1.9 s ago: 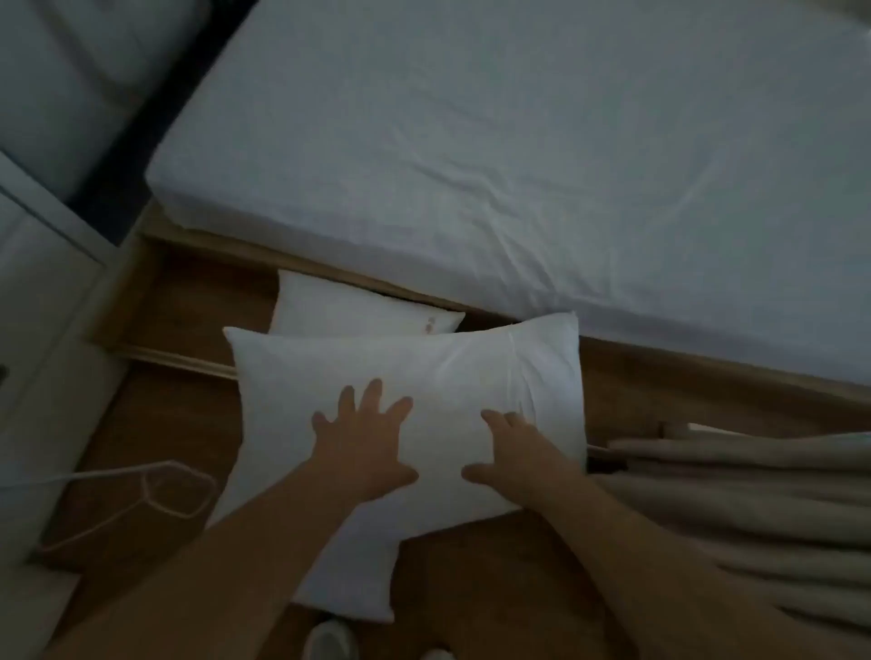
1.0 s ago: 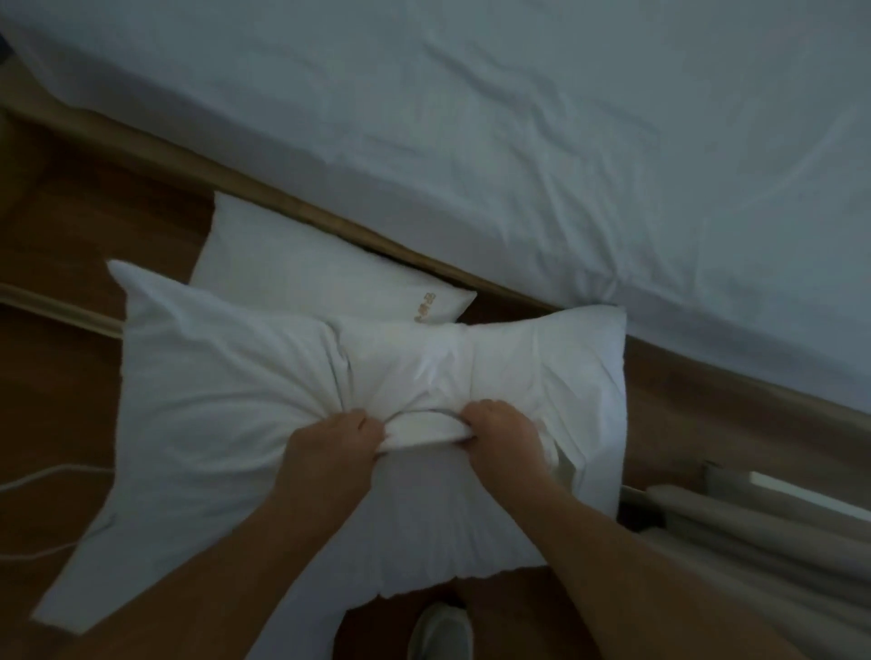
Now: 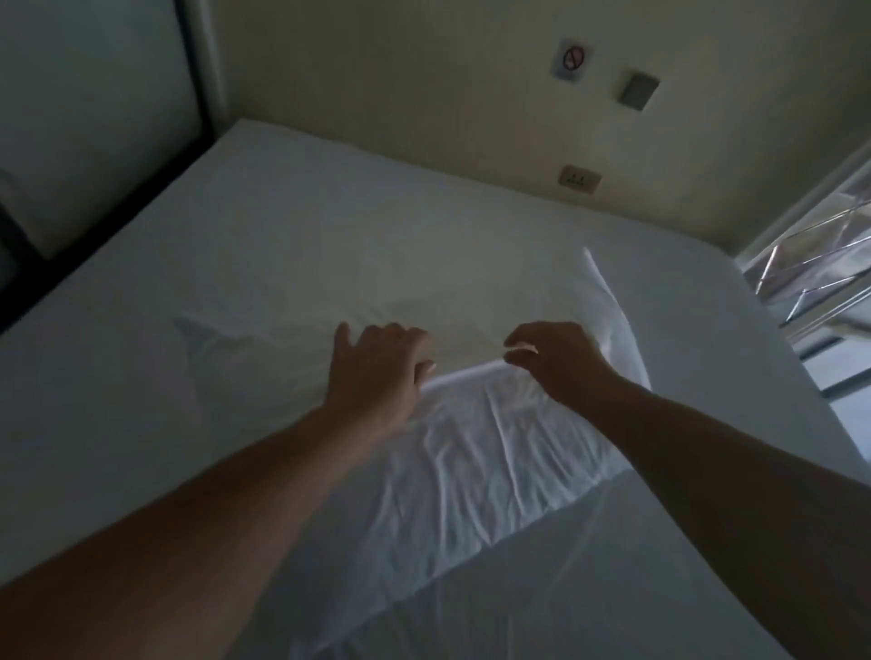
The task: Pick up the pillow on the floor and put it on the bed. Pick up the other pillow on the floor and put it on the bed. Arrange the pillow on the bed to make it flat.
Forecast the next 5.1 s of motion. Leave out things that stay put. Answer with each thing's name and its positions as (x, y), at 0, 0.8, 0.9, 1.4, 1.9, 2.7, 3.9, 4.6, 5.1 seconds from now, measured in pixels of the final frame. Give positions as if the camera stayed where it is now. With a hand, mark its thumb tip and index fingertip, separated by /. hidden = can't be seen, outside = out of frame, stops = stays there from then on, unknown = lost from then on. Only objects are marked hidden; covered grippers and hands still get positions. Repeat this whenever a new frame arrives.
white pillow with open flap: (429, 422) (335, 498) (335, 498) (335, 498) (335, 498) (335, 498) hidden hidden hidden
white pillow with small logo: outside outside outside outside outside outside (149, 424) (255, 287) (300, 223)
left hand: (428, 363)/(421, 346) outside outside outside outside outside (188, 426)/(145, 394) (186, 257)/(153, 259) (304, 224)/(264, 225)
right hand: (503, 354)/(503, 349) outside outside outside outside (24, 497)/(7, 430) (218, 388)/(215, 364) (232, 221)/(237, 213) (306, 184)/(295, 167)

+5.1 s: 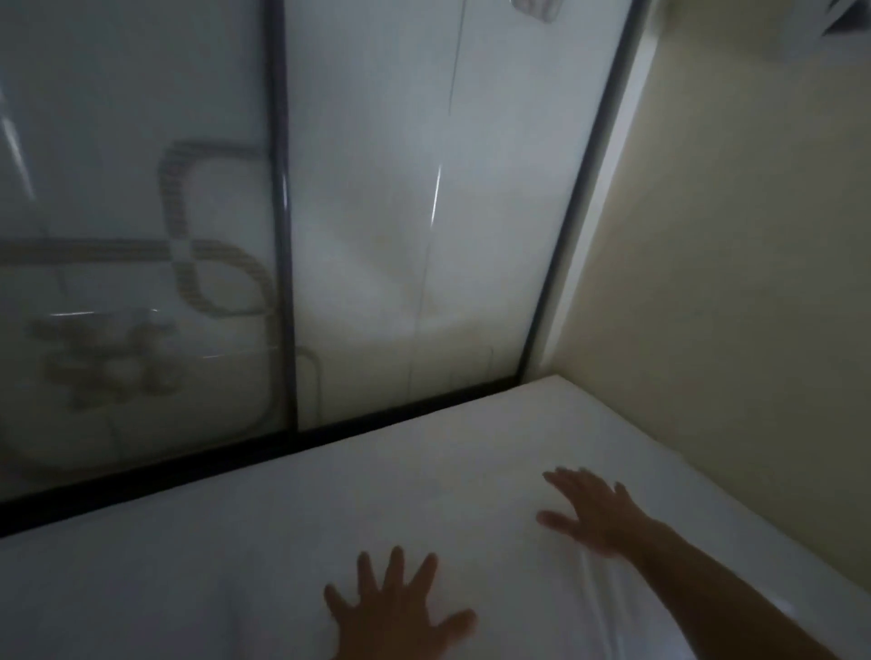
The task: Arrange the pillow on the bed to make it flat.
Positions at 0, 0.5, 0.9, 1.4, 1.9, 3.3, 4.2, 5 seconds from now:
white pillow with small logo: (476, 592) (476, 594) (486, 587) (487, 459) (480, 477) hidden hidden (537, 439)
left hand: (478, 602)/(432, 546) (486, 589)/(447, 547) (459, 582)/(439, 583) (493, 464)/(482, 436) (486, 481)/(461, 475) unknown
right hand: (541, 516)/(549, 475) (513, 512)/(529, 514) (513, 507)/(541, 522) (529, 426)/(533, 427) (519, 423)/(520, 414) unknown

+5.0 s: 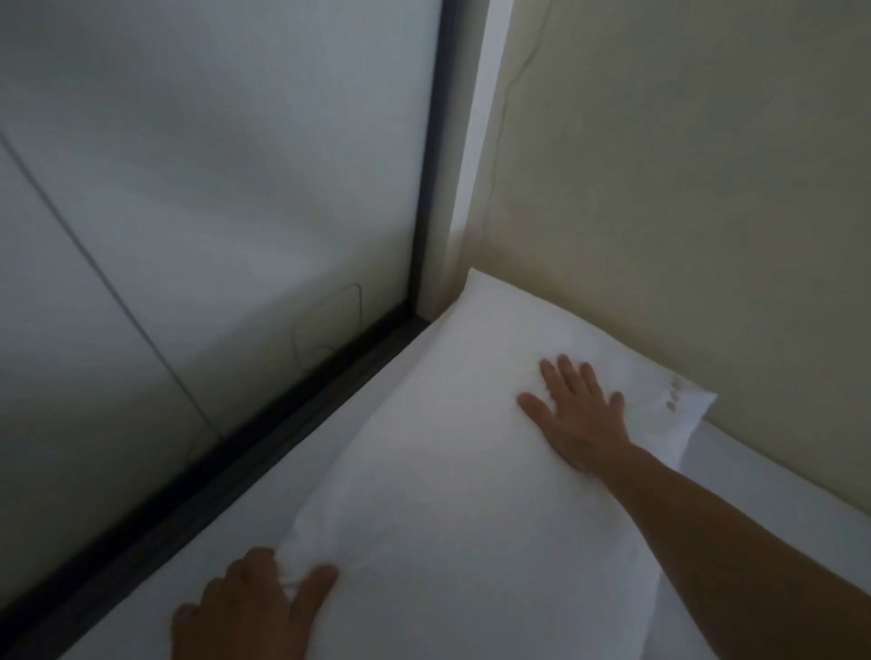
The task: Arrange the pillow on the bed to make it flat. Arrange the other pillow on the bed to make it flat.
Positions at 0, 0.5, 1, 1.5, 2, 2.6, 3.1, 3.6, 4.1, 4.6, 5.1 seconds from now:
white pillow with small logo: (483, 497) (461, 522) (468, 519) (475, 510) (490, 505) (435, 523) (467, 537) stops
left hand: (343, 562)/(283, 580) (477, 566)/(433, 479) (359, 607)/(336, 550) (376, 573)/(335, 498) (415, 458)/(369, 414) outside/(346, 610) outside unknown
right hand: (525, 395)/(545, 359) (524, 410)/(546, 375) (414, 659)/(378, 586) (636, 432)/(673, 410) (636, 479)/(672, 459) outside/(426, 595) outside unknown

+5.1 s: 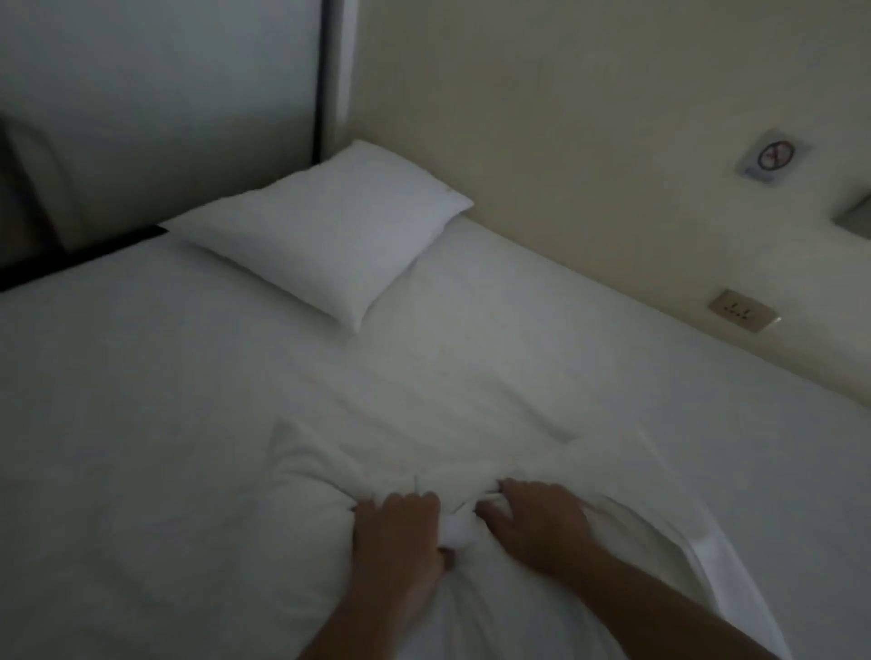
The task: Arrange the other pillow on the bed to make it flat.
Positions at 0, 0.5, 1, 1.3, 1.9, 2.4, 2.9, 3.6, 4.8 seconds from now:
white pillow with open flap: (470, 558) (355, 322) (223, 562) (233, 513) (247, 505) (211, 488) (230, 416) (201, 417) outside
left hand: (450, 551)/(432, 515) (252, 376)/(265, 351) (88, 532)/(66, 542) (157, 485)/(84, 408) (157, 494)/(107, 440) (93, 497)/(84, 498) outside (157, 504)/(89, 484) outside
right hand: (481, 508)/(506, 503) (391, 324)/(426, 310) (250, 436)/(268, 422) (331, 407)/(358, 367) (351, 423)/(375, 382) (348, 447)/(350, 440) (307, 301)/(304, 295) (297, 358)/(317, 375) (134, 289)/(193, 266)

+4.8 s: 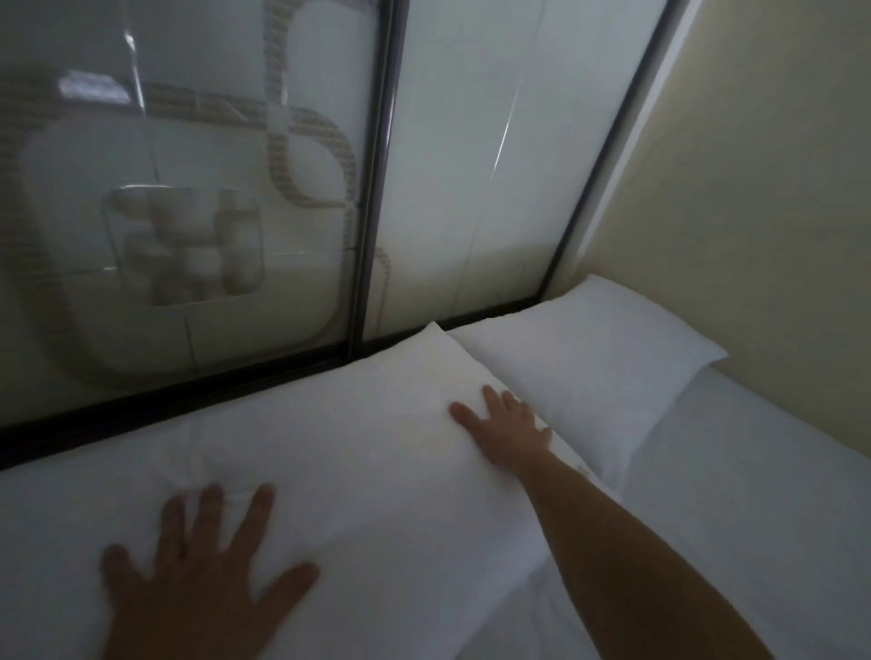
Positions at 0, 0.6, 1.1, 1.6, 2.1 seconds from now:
white pillow with open flap: (320, 510) (291, 548) (271, 558) (300, 548) (283, 558)
left hand: (314, 557)/(260, 469) (252, 554)/(200, 493) outside (121, 609)/(35, 546) outside
right hand: (456, 405)/(486, 386) (437, 408)/(454, 385) (481, 413)/(514, 407) (508, 430)/(538, 442) (392, 465)/(402, 420)

